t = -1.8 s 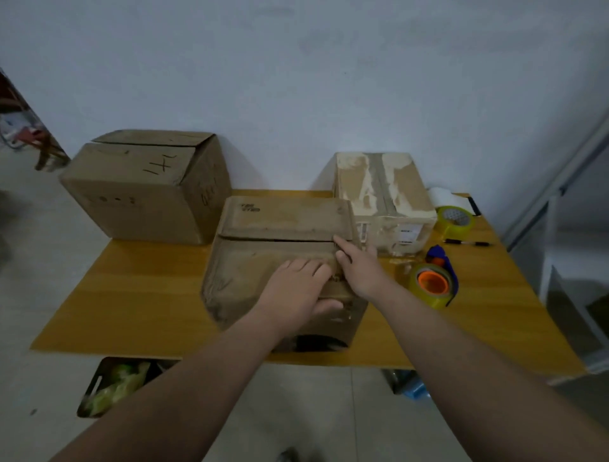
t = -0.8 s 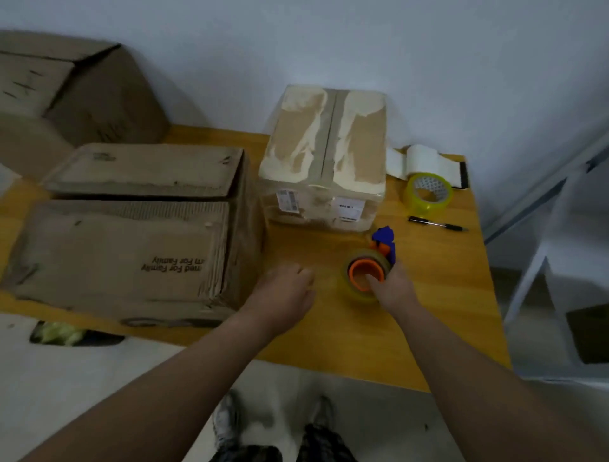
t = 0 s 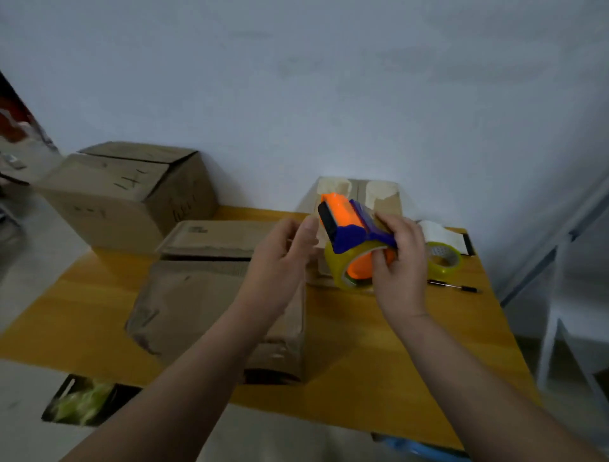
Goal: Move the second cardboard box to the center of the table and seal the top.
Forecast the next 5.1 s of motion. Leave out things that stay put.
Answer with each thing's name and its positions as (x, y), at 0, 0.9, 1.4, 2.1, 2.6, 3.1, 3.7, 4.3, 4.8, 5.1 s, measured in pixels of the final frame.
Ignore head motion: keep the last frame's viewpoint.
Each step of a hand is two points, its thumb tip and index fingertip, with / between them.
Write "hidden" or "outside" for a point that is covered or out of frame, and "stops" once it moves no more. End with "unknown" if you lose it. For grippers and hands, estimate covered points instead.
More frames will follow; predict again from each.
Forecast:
brown cardboard box with printed text: (224, 295) (224, 295) (224, 295) (224, 295) (224, 295) (224, 295) (224, 295) (225, 298) (235, 299) (237, 297)
blue and orange tape dispenser: (356, 246) (217, 252) (196, 256) (193, 243) (202, 249) (205, 251) (206, 248) (203, 253) (223, 253) (232, 253)
left hand: (316, 216)/(321, 239) (180, 245)/(183, 241) (162, 230)/(161, 234) (118, 239)/(104, 253) (148, 260)/(143, 275) (166, 272)/(165, 295) (173, 282)/(165, 232) (176, 279)/(178, 231) (198, 283)/(175, 238) (200, 283)/(170, 238)
right hand: (381, 249)/(379, 213) (253, 254)/(249, 217) (227, 264)/(200, 211) (189, 239)/(189, 204) (189, 247)/(189, 218) (196, 249)/(195, 219) (196, 245)/(196, 215) (183, 256)/(192, 223) (180, 243)/(226, 241) (183, 247)/(201, 227)

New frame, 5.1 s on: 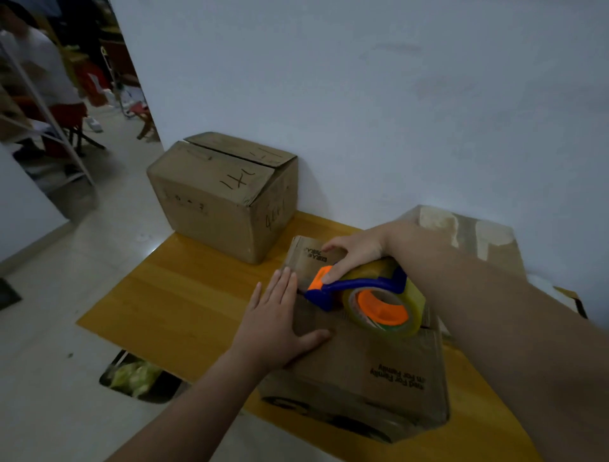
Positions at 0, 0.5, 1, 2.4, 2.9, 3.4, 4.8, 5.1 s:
brown cardboard box with printed text: (357, 343) (358, 346) (353, 343) (353, 345) (354, 348) (352, 346) (342, 329) (342, 329)
blue and orange tape dispenser: (367, 298) (368, 304) (439, 316) (424, 324) (437, 336) (523, 367) (538, 396) (567, 416)
left hand: (330, 325)/(295, 263) (327, 317)/(303, 267) (327, 318)/(302, 269) (364, 340)/(347, 286) (377, 334)/(361, 289) (392, 338)/(371, 291) (416, 353)/(403, 297) (421, 344)/(415, 296)
right hand: (318, 282)/(319, 252) (323, 279)/(315, 265) (393, 307)/(369, 275) (365, 306)/(353, 257) (389, 331)/(379, 293) (467, 347)/(440, 314) (485, 380)/(469, 316) (513, 397)/(499, 337)

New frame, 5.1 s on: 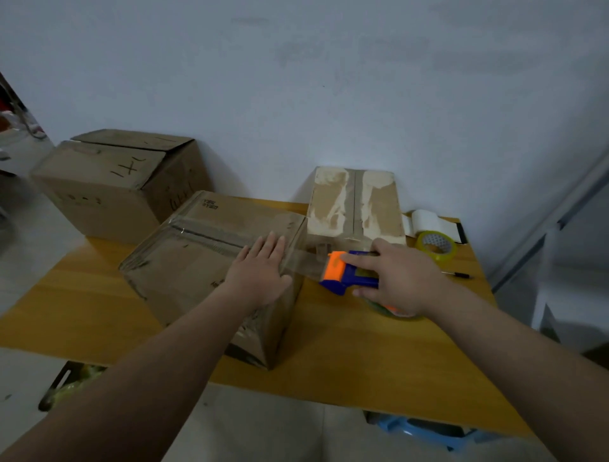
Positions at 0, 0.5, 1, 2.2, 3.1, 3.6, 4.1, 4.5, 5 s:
brown cardboard box with printed text: (221, 271) (219, 269) (222, 270) (227, 265) (227, 265) (227, 265) (225, 266) (217, 272) (214, 251)
blue and orange tape dispenser: (369, 282) (370, 292) (344, 305) (347, 333) stops
left hand: (288, 268)/(282, 231) (290, 261)/(283, 232) (290, 263)/(283, 232) (292, 264)/(281, 234) (284, 276)/(279, 236) (278, 264)/(275, 242) (280, 272)/(275, 244) (256, 297)/(269, 259) (181, 281)/(202, 251)
right hand: (346, 284)/(336, 243) (363, 315)/(356, 271) (322, 295)/(320, 279) (355, 314)/(356, 327) (301, 271)/(312, 266) (289, 270)/(296, 252) (268, 286)/(285, 265) (265, 257)/(272, 227) (211, 295)/(232, 261)

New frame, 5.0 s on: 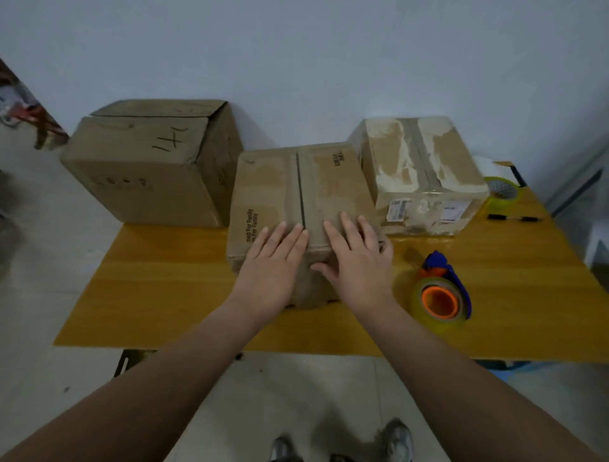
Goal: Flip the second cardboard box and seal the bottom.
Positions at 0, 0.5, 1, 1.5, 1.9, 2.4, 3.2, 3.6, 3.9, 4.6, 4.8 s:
brown cardboard box with printed text: (304, 221) (306, 207) (304, 212) stops
blue and orange tape dispenser: (440, 293) (430, 286) (382, 325) (351, 273) (279, 255) (300, 250) (280, 226) stops
left hand: (294, 255)/(305, 221) (302, 247)/(303, 213) (320, 275)/(307, 231) (285, 215)/(315, 255) (231, 214)/(231, 236) (179, 209)/(183, 229) (209, 221)/(191, 238) (237, 232)/(231, 253) (237, 231)/(233, 257) (202, 230)/(242, 230) (215, 232)/(238, 227)
right hand: (315, 267)/(329, 230) (427, 288)/(447, 258) (396, 322)/(397, 306) (359, 290)/(366, 249) (269, 274)/(294, 230) (283, 275)/(275, 204) (256, 226)/(245, 187) (257, 227)/(249, 196) stops

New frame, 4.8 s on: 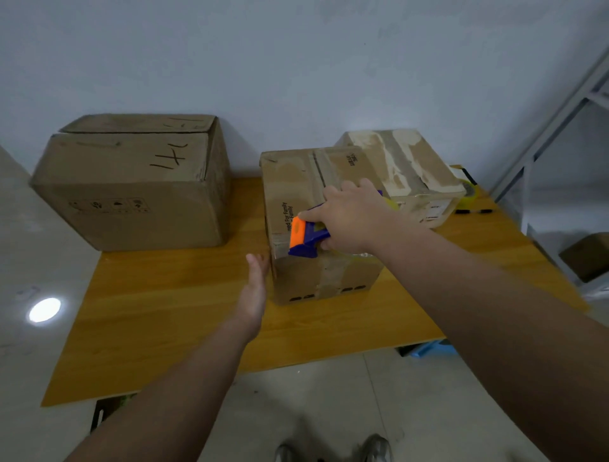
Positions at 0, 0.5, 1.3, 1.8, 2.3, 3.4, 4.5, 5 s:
brown cardboard box with printed text: (321, 223) (321, 223) (321, 223) (321, 223) (327, 221) (324, 222) (328, 222) (335, 224)
blue and orange tape dispenser: (326, 235) (329, 234) (340, 233) (354, 224) (419, 227) (462, 227) (457, 234) (569, 219)
left hand: (261, 247)/(271, 241) (287, 264)/(285, 213) (281, 258)/(289, 225) (279, 251)/(283, 230) (288, 244)/(286, 220) (324, 256)/(327, 220) (360, 261)/(364, 218) (376, 256)/(373, 217)
right hand: (314, 238)/(297, 212) (312, 238)/(296, 211) (313, 241)/(295, 213) (331, 245)/(301, 197) (382, 234)/(355, 202) (415, 236)/(387, 194) (405, 233)/(382, 201) (489, 225)/(459, 183)

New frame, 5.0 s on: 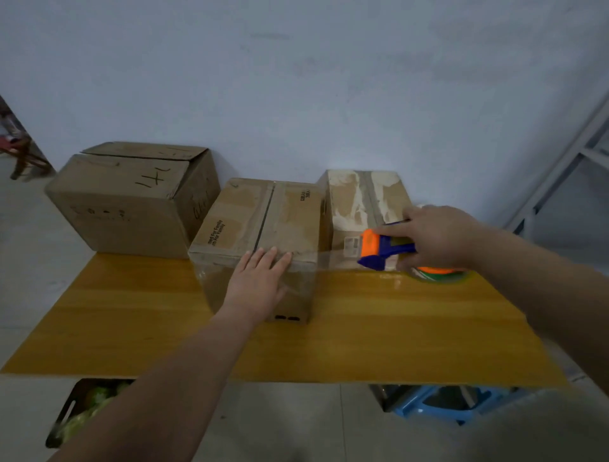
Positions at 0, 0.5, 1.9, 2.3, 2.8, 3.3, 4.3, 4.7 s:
blue and orange tape dispenser: (411, 255) (409, 265) (381, 318) (362, 319) (350, 330) (351, 321) stops
left hand: (289, 280)/(291, 243) (310, 278)/(311, 240) (317, 276)/(314, 250) (320, 275)/(312, 255) (321, 277)/(313, 254) (293, 276)/(297, 248) (286, 274)/(292, 245) (282, 278)/(291, 247)
right hand: (383, 260)/(363, 218) (390, 269)/(369, 230) (366, 314)/(367, 304) (353, 298)/(369, 310) (355, 304)/(366, 314) (340, 269)/(348, 264) (313, 260)/(314, 263) (298, 290)/(312, 293)

